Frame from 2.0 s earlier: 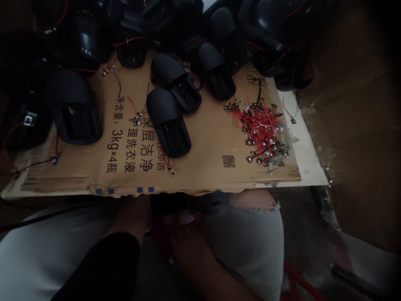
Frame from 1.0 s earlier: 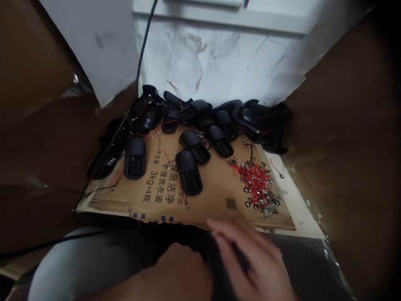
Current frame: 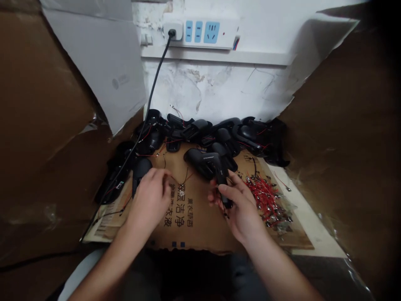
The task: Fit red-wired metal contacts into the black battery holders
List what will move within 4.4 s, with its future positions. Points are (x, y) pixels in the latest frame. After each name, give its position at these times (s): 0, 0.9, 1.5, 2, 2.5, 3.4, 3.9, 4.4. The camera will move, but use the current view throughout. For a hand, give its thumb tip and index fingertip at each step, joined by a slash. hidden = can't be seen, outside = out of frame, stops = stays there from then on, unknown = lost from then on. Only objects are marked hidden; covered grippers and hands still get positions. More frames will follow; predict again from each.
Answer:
black battery holder: (219, 177) (206, 187) (228, 184) (222, 193) (219, 198) (213, 200) (211, 202) (209, 204)
red-wired metal contact: (177, 181) (179, 170) (181, 186) (183, 193) (193, 193) (196, 202) (196, 202) (199, 205)
left hand: (165, 182)/(172, 176) (176, 168)/(178, 171) (158, 176)/(169, 171) (182, 200)/(184, 208) (193, 189)/(199, 189) (206, 203)/(206, 197) (201, 204)/(202, 194) (197, 206)/(205, 197)
right hand: (216, 186)/(218, 172) (215, 189)/(213, 180) (247, 175)/(227, 178) (235, 182)/(214, 178) (226, 183)/(207, 187) (220, 185)/(207, 190) unknown

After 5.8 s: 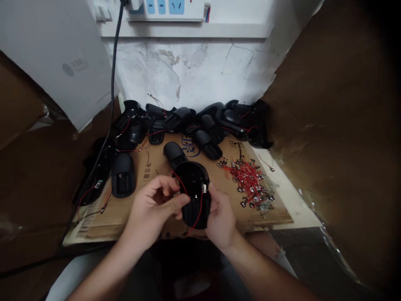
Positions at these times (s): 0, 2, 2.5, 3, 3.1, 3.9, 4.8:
black battery holder: (123, 174) (123, 171) (138, 165) (151, 175) (152, 174) (155, 177) (182, 187)
red-wired metal contact: hidden hidden hidden hidden hidden (227, 169) (190, 179)
left hand: (190, 197)/(178, 193) (143, 182)/(144, 158) (150, 174)/(144, 153) (144, 183)/(152, 154) (146, 177)/(145, 160) (149, 177)/(146, 161) (180, 187)/(183, 170)

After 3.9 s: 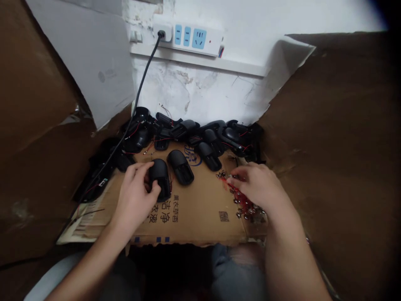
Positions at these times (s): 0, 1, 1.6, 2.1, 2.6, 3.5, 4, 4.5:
black battery holder: (160, 180) (187, 191) (187, 189) (192, 180) (194, 176) (194, 182) stops
red-wired metal contact: (226, 180) (195, 184) (171, 158) (180, 173) (186, 173) (188, 179) stops
left hand: (153, 179)/(152, 163) (183, 192)/(189, 176) (173, 157)/(172, 157) (181, 174)/(185, 174) (184, 174)/(189, 175) (188, 181)/(194, 182) (189, 181)/(192, 184) (191, 181)/(190, 182)
right hand: (229, 177)/(230, 175) (199, 182)/(195, 185) (179, 180)/(186, 173) (200, 172)/(189, 169) (202, 167)/(192, 165) (202, 172)/(194, 161) (203, 176)/(195, 154) (201, 179)/(194, 155)

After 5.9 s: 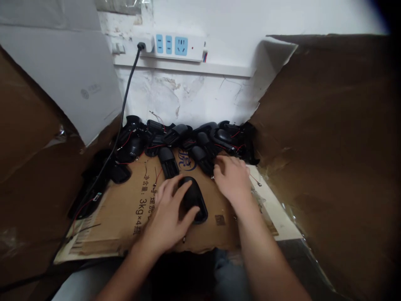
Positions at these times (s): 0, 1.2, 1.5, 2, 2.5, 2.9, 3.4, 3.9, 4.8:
black battery holder: (194, 199) (206, 187) stops
black battery holder: (203, 161) (203, 161) (202, 160) (187, 165) (180, 178) (178, 187) stops
red-wired metal contact: (215, 175) (180, 185) (181, 183) (168, 177) (160, 178) (164, 186) (166, 195) (166, 197) (164, 192)
left hand: (195, 207)/(193, 183) (180, 190)/(177, 195) (177, 186)/(176, 192) (167, 183)/(164, 180) (159, 181)/(161, 178) (166, 188)/(170, 184) (169, 194)/(177, 188) (169, 196)/(177, 190) (169, 193)/(176, 188)
right hand: (217, 168)/(215, 161) (197, 172)/(194, 162) (201, 167)/(207, 154) (198, 160)/(180, 165) (187, 174)/(177, 174) (185, 184)/(177, 178) (189, 179)/(177, 178) stops

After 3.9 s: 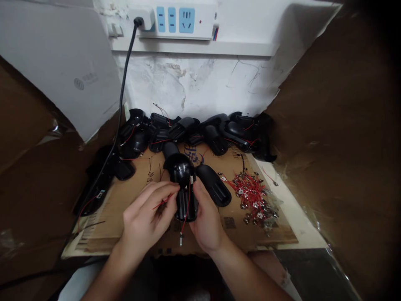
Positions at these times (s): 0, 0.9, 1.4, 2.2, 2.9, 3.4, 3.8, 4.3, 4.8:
black battery holder: (184, 187) (183, 189) (184, 191) (181, 192) (183, 194) (184, 192) (183, 194) (180, 196) (176, 202)
red-wired metal contact: (169, 197) (167, 192) (170, 187) (170, 188) (172, 188) (174, 188) (173, 188) (172, 190) hidden
left hand: (173, 196)/(180, 190) (172, 193)/(180, 188) (175, 192)/(179, 195) (183, 195)/(176, 194) (185, 195)/(181, 195) (183, 193)/(166, 193) (184, 193)/(168, 197) (180, 197)/(172, 197) (178, 184)/(171, 172)
right hand: (194, 179)/(181, 175) (195, 181)/(180, 175) (197, 183)/(181, 175) (193, 189)/(178, 179) (195, 187)/(180, 178) (198, 184)/(178, 178) (196, 187)/(179, 178) (193, 186)/(174, 182) (232, 165)/(225, 162)

